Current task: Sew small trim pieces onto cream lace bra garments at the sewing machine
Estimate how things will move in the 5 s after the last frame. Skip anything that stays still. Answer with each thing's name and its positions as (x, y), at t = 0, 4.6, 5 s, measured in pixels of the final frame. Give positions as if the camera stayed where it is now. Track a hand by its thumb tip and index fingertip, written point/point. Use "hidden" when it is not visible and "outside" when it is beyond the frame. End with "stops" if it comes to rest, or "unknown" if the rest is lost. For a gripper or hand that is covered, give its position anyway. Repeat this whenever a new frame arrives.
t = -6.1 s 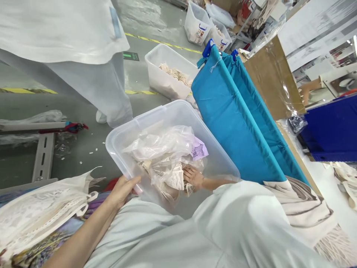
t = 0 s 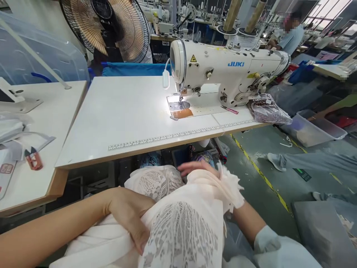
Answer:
right hand: (197, 158)/(185, 168) outside outside

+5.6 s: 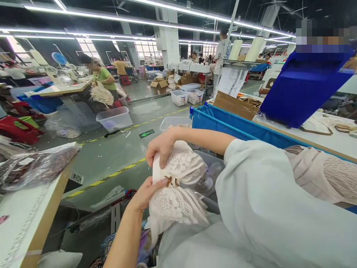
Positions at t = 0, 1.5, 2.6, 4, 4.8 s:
bundle of cream lace bras with brown bows: (174, 185) (154, 167) (149, 178) (149, 180) (134, 184)
left hand: (169, 180)/(171, 182) (135, 178)/(141, 167) (133, 187)/(139, 175) (143, 191)/(146, 183) (115, 188)/(121, 180)
right hand: (160, 164)/(153, 166) (155, 181)/(150, 179) (156, 174)/(155, 175) (158, 174)/(161, 175) (151, 167)/(150, 170)

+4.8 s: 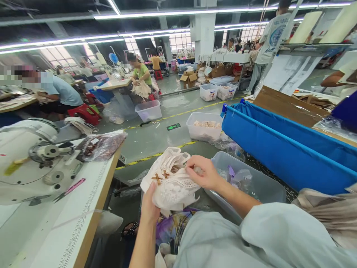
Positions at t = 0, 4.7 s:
left hand: (155, 180)/(157, 172) outside
right hand: (188, 168)/(187, 172) (170, 216)/(169, 215)

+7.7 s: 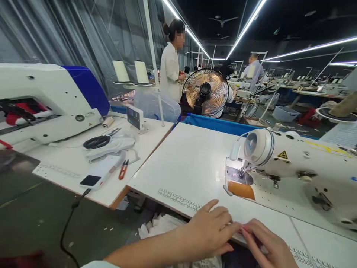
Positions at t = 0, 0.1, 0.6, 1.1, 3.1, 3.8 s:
single cream lace bra: hidden hidden hidden hidden (211, 225) (219, 190)
small pink clip-like tool: hidden (216, 224) (137, 151) (141, 150) (141, 150) hidden
left hand: (233, 247)/(236, 225) (215, 228)/(212, 225) (139, 151)/(135, 154) (166, 230)/(166, 231) (198, 190)/(193, 187) (233, 190)/(239, 186)
right hand: (243, 238)/(241, 241) (217, 220)/(215, 228) (211, 207)/(206, 204) (208, 234)/(198, 230) (259, 218)/(258, 219) (247, 191)/(241, 183)

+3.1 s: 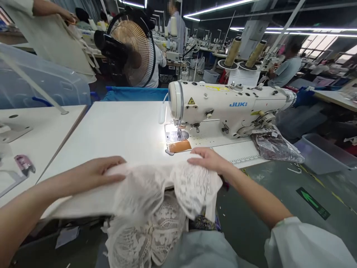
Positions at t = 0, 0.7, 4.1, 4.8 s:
single cream lace bra: (159, 190) (167, 153) (203, 137) (203, 137)
left hand: (128, 171)/(128, 170) (174, 151)/(179, 146) unknown
right hand: (186, 162)/(189, 163) (183, 146)/(178, 142) (267, 139)/(261, 132) (278, 135)/(275, 139)

